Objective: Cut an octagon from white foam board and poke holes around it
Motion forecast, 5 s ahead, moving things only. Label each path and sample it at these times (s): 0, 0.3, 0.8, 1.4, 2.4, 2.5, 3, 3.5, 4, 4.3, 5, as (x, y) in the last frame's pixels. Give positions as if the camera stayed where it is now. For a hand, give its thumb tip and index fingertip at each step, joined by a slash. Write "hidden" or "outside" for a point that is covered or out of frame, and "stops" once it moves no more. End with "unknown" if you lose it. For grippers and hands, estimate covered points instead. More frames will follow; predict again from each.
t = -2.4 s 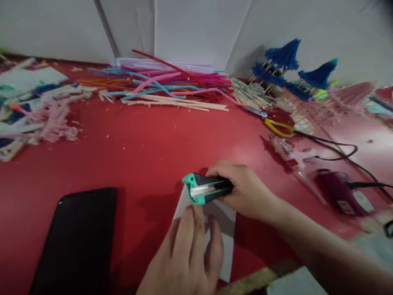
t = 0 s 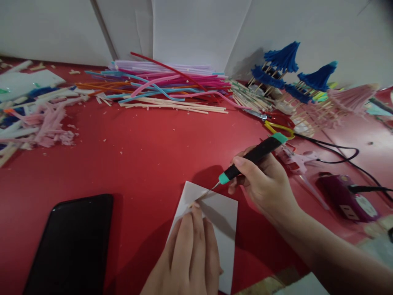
green and black utility knife: (251, 159) (254, 157) (260, 155) (262, 154) (285, 139) (254, 146) (233, 156) stops
white foam board square: (204, 232) (204, 232) (204, 232) (204, 232) (204, 232) (204, 232) (201, 234) (202, 212) (202, 212) (209, 222) (200, 238)
short wooden stick: (194, 203) (195, 203) (197, 201) (197, 202) (208, 204) (208, 203) (205, 206) (195, 190) (206, 195) (203, 197) (197, 203)
left hand: (213, 252)/(208, 222) (215, 252)/(209, 222) (216, 252)/(209, 220) (216, 252)/(207, 220) (209, 254)/(215, 228) (209, 256)/(216, 228) (176, 255)/(196, 195) (184, 234)/(186, 187) (181, 220)/(183, 178) (181, 227)/(188, 195) (191, 261)/(202, 230)
right hand: (233, 157)/(242, 160) (235, 156)/(244, 159) (240, 154)/(248, 160) (243, 152)/(253, 157) (264, 147)/(285, 124) (238, 154)/(246, 133) (221, 158)/(216, 143) (212, 193)/(198, 190) (210, 191)/(208, 194) (212, 188)/(208, 191) (206, 203)/(202, 207)

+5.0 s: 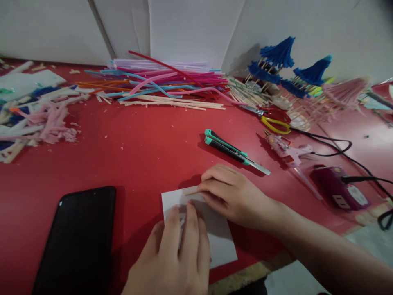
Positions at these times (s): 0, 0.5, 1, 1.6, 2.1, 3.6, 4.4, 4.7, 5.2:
green and black utility knife: (231, 150) (231, 150) (231, 150) (231, 150) (287, 117) (262, 162) (227, 207) (223, 208) (223, 207)
left hand: (189, 246)/(199, 218) (195, 243)/(204, 216) (198, 238)/(204, 216) stops
right hand: (203, 192)/(199, 197) (203, 192)/(197, 197) (203, 191)/(198, 197) (226, 159)/(220, 136) (268, 133)/(269, 125) (234, 159)/(246, 160) (214, 192)/(206, 196) (210, 195)/(203, 199) (208, 194)/(204, 199)

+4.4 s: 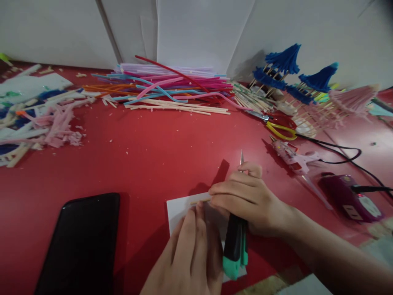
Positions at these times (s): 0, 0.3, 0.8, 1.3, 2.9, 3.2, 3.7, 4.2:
green and black utility knife: (236, 217) (232, 218) (231, 217) (232, 216) (266, 151) (256, 162) (265, 183) (261, 184)
right hand: (222, 200)/(214, 204) (218, 204)/(211, 207) (216, 202)/(211, 208) (217, 202)/(212, 208) (250, 162)/(251, 152) (241, 174)/(244, 163) (246, 192)/(250, 185) (239, 193)/(244, 187)

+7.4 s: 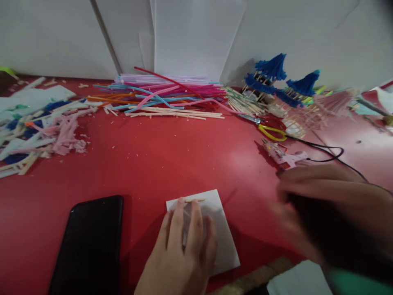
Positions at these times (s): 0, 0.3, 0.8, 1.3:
white foam board square: (201, 231) (202, 231) (201, 235) (194, 228)
short wooden stick: (193, 201) (192, 199) (200, 192) (209, 185)
left hand: (205, 247)/(211, 222) (212, 250)/(207, 215) (210, 272)/(201, 220) (202, 266)/(191, 211)

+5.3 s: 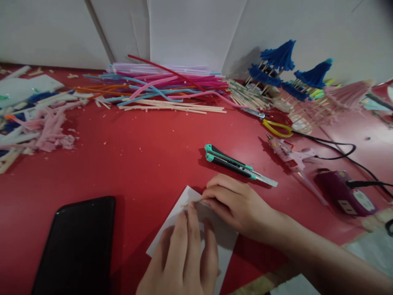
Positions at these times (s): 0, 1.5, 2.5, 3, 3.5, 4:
green and black utility knife: (234, 165) (249, 177) (251, 181) (255, 180) (260, 178) (265, 176)
right hand: (207, 200)/(201, 203) (238, 170)/(245, 178) (236, 177)/(247, 182) (241, 176)/(252, 183) (245, 172)/(255, 182) (250, 170)/(262, 181)

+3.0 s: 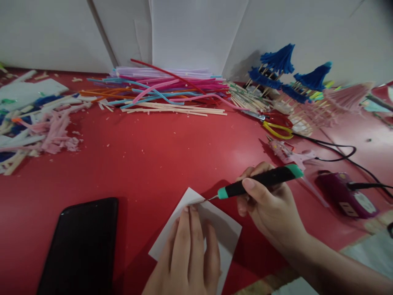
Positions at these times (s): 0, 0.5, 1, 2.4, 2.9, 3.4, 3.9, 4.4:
green and black utility knife: (256, 182) (261, 179) (266, 178) (283, 170) (284, 159) (294, 158) (281, 163) (258, 139)
white foam board square: (196, 239) (196, 239) (196, 239) (196, 239) (196, 239) (196, 239) (199, 242) (173, 146)
short wooden stick: (194, 205) (195, 204) (196, 203) (199, 218) (175, 189) (153, 161) (131, 134) hidden
right hand: (242, 178)/(253, 185) (247, 174)/(256, 184) (251, 172)/(263, 183) (272, 159)/(280, 170) (283, 149)/(288, 153) (293, 150)/(299, 152) (263, 179)/(287, 158) (288, 140)/(262, 130)

